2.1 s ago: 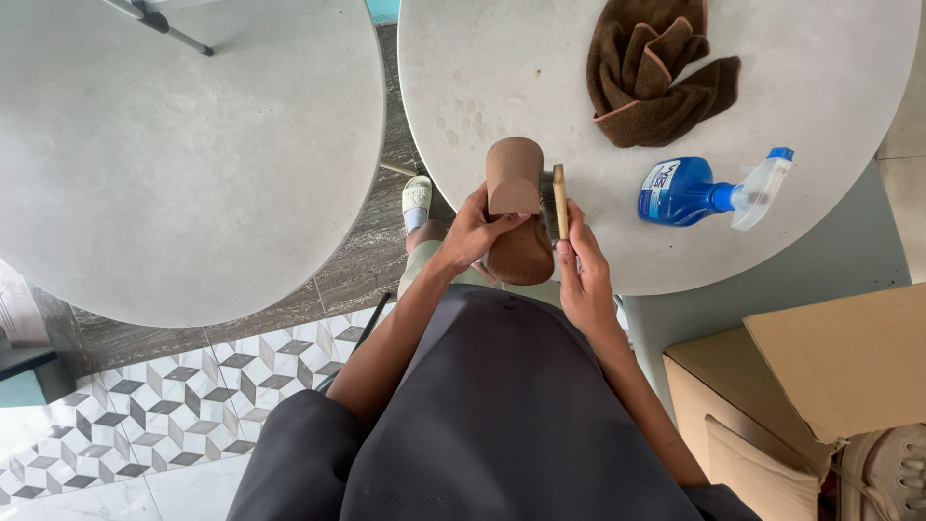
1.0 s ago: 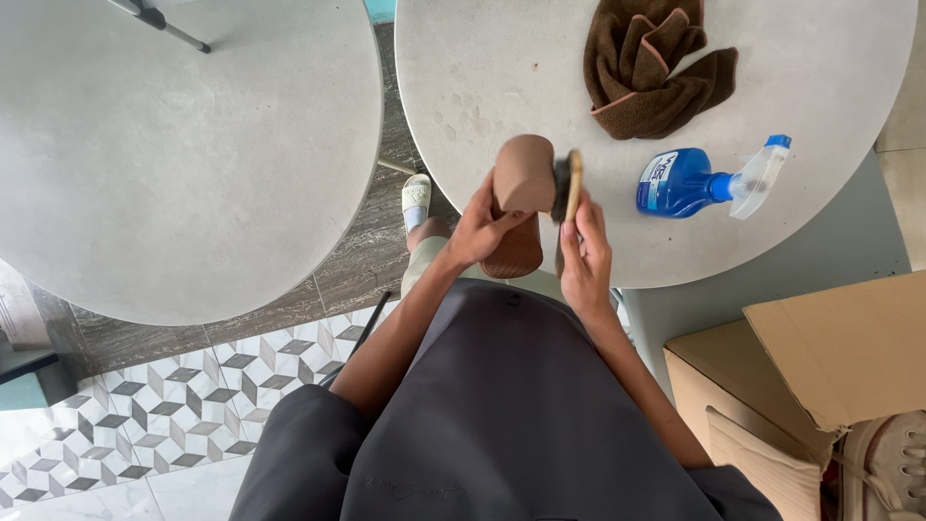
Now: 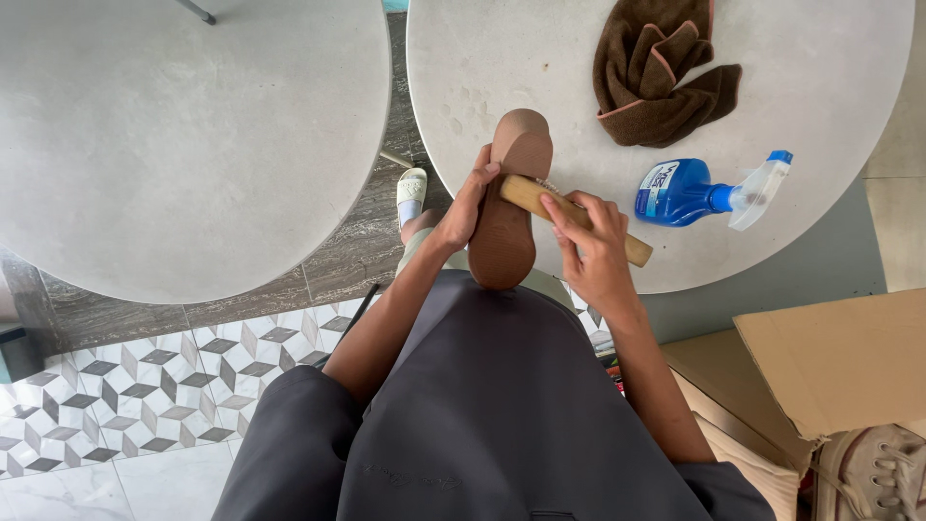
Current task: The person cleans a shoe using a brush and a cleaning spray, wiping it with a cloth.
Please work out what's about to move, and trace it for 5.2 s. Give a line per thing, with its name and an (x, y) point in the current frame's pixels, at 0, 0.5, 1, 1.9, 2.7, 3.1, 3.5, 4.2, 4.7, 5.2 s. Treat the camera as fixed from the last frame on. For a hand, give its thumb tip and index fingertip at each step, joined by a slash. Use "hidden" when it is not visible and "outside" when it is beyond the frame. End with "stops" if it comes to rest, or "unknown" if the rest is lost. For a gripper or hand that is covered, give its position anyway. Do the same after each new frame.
tan block-heel sandal: (511, 203) (514, 204) (505, 213) (503, 251) (507, 231) (499, 231) (498, 228) (507, 226) (505, 230) (506, 245)
long wooden brush with black bristles: (570, 219) (566, 219) (543, 218) (525, 186) (538, 197) (524, 234) (526, 233) (542, 207) (540, 226) (537, 214)
left hand: (492, 166)/(511, 143) (514, 180)/(503, 141) (488, 160)/(498, 156) (499, 165)/(496, 168) (502, 158)/(493, 170) (488, 153)/(495, 165) (482, 152)/(491, 166) (496, 159)/(500, 169) (490, 161)/(501, 172) (504, 151)/(506, 172)
right hand: (554, 230)/(543, 199) (555, 235)/(569, 192) (529, 224)/(549, 175) (509, 180)/(523, 132) (522, 188)/(541, 138) (509, 222)/(524, 172) (511, 223)/(526, 173) (527, 193)/(547, 145) (524, 209)/(542, 161) (521, 190)/(539, 142)

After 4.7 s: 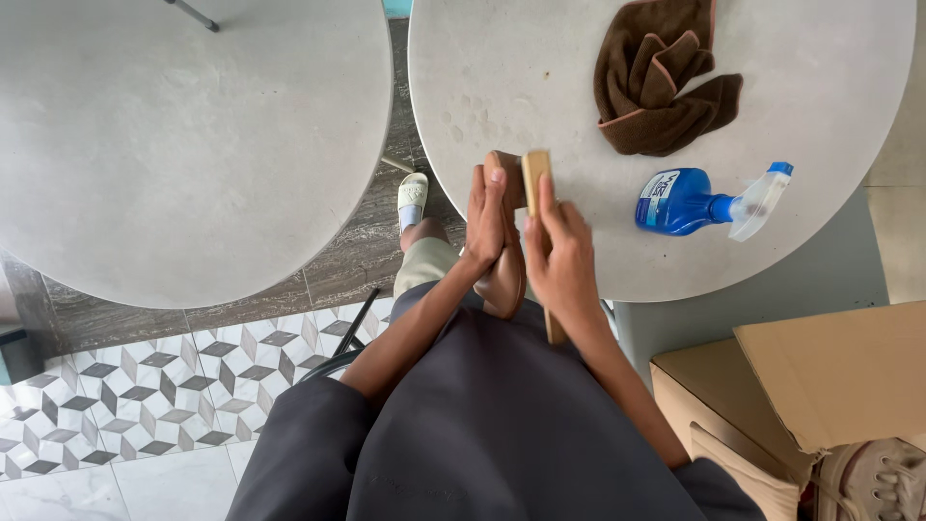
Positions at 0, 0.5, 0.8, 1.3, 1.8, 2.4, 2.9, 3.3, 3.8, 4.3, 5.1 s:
tan block-heel sandal: (509, 239) (510, 253) (509, 247) (510, 242) (510, 243) (509, 253) (509, 261) (501, 253) (501, 255) (513, 254) (492, 242)
long wooden brush with black bristles: (544, 236) (542, 224) (541, 246) (553, 252) (549, 260) (541, 255) (537, 225) (531, 262) (531, 254) (542, 198) (528, 276)
left hand: (494, 170)/(504, 181) (508, 161)/(510, 180) (502, 162)/(507, 185) (498, 165)/(503, 186) (490, 167)/(508, 183) (490, 171)/(504, 171) (491, 176)/(508, 175) (482, 174)/(502, 178) (483, 168)/(504, 174) (496, 170)/(513, 177) (464, 173)/(489, 177)
right hand: (529, 219)/(546, 172) (526, 200)/(543, 153) (523, 227)/(539, 176) (533, 232)/(551, 183) (531, 244)/(545, 194) (523, 236)/(536, 189) (523, 213)/(537, 164) (511, 260)/(520, 212) (517, 245)/(531, 195) (533, 174)/(556, 122) (517, 259)/(527, 213)

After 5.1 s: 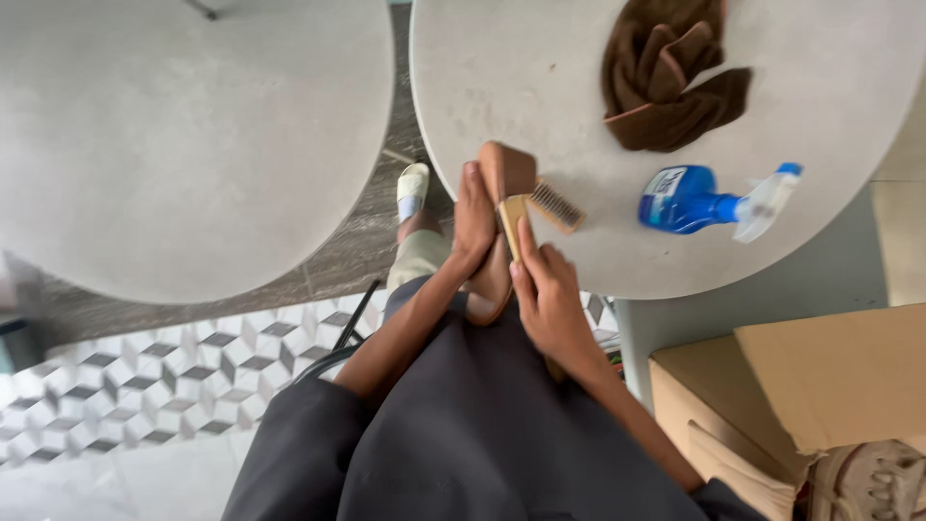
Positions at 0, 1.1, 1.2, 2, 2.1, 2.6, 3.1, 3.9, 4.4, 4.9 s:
tan block-heel sandal: (496, 239) (527, 180) (529, 168) (482, 115) (494, 115) (496, 119) (494, 120) (477, 119) (472, 133) (490, 140)
long wooden brush with black bristles: (531, 275) (591, 220) (588, 214) (547, 255) (547, 243) (546, 231) (537, 219) (544, 245) (575, 253) (593, 197)
left hand: (470, 169)/(495, 173) (551, 245)/(574, 176) (538, 241)/(558, 163) (500, 123)/(503, 121) (512, 132)/(518, 131) (497, 137)/(513, 131) (482, 143)/(496, 132) (470, 135)/(492, 141) (468, 143)/(486, 148) (509, 168)/(499, 135)
right hand: (521, 258)/(532, 212) (593, 183)/(571, 166) (581, 189)/(574, 162) (535, 257)/(542, 209) (530, 250)/(537, 203) (529, 238)/(542, 190) (522, 227)/(535, 178) (524, 254)/(534, 203) (554, 261)/(562, 218) (581, 203)/(590, 177)

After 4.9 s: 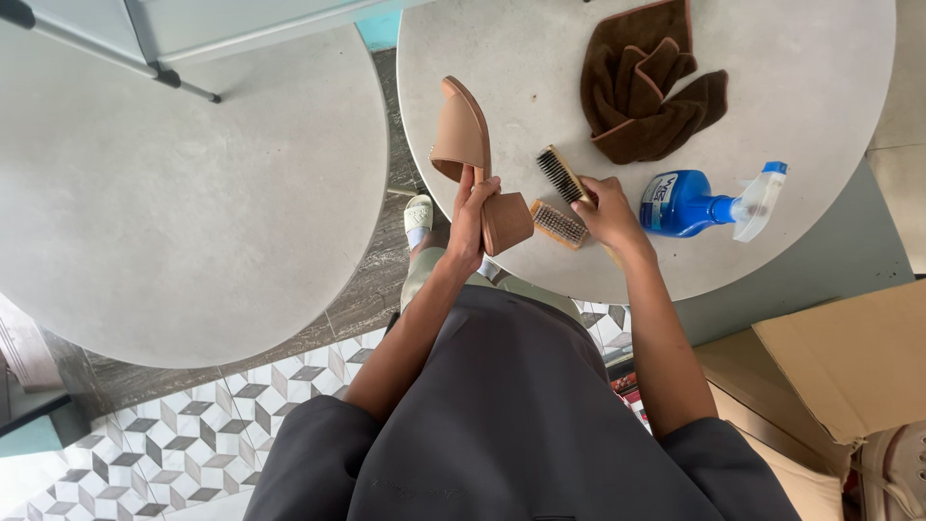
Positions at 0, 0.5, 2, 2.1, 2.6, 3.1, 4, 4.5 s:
tan block-heel sandal: (473, 159) (532, 129) (566, 91) (558, 97) (499, 145) (478, 153) (493, 140) (506, 145)
small wooden block brush: (557, 224) (557, 224) (557, 224) (557, 224) (557, 224) (553, 217) (531, 217) (542, 198)
blue spray bottle: (700, 205) (700, 205) (639, 233) (671, 221) (696, 208) stops
left hand: (494, 184)/(481, 153) (547, 142)/(535, 119) (584, 115)/(569, 84) (577, 123)/(569, 94) (517, 165)/(510, 139) (497, 177)/(483, 146) (490, 161)/(498, 141) (508, 175)/(510, 151)
right hand: (571, 206)/(577, 180) (593, 235)/(602, 252) (619, 212)/(624, 213) (670, 196)/(674, 191) (674, 226)/(763, 235) (538, 231)/(555, 194) (509, 227)/(519, 193) (517, 212)/(525, 183)

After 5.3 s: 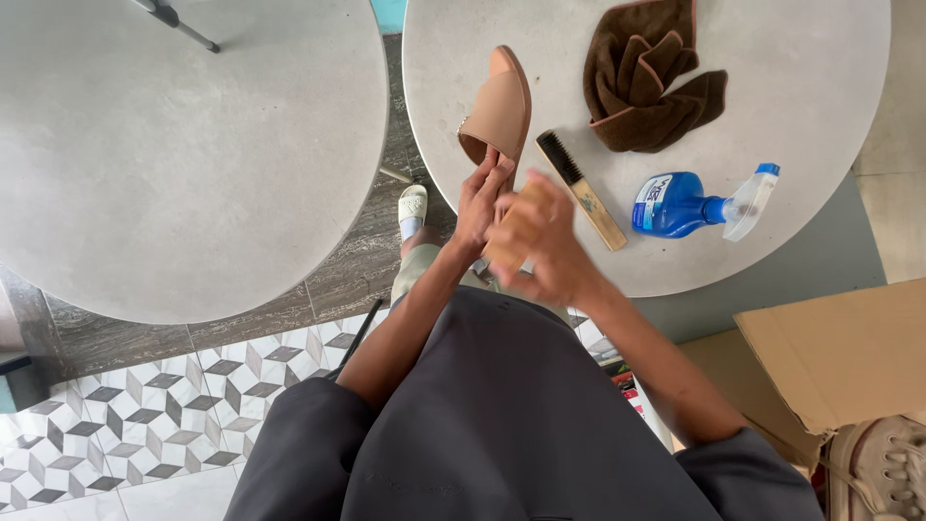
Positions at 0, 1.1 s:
small wooden block brush: (521, 227) (551, 208)
right hand: (493, 271)/(490, 237) (510, 243)/(514, 199)

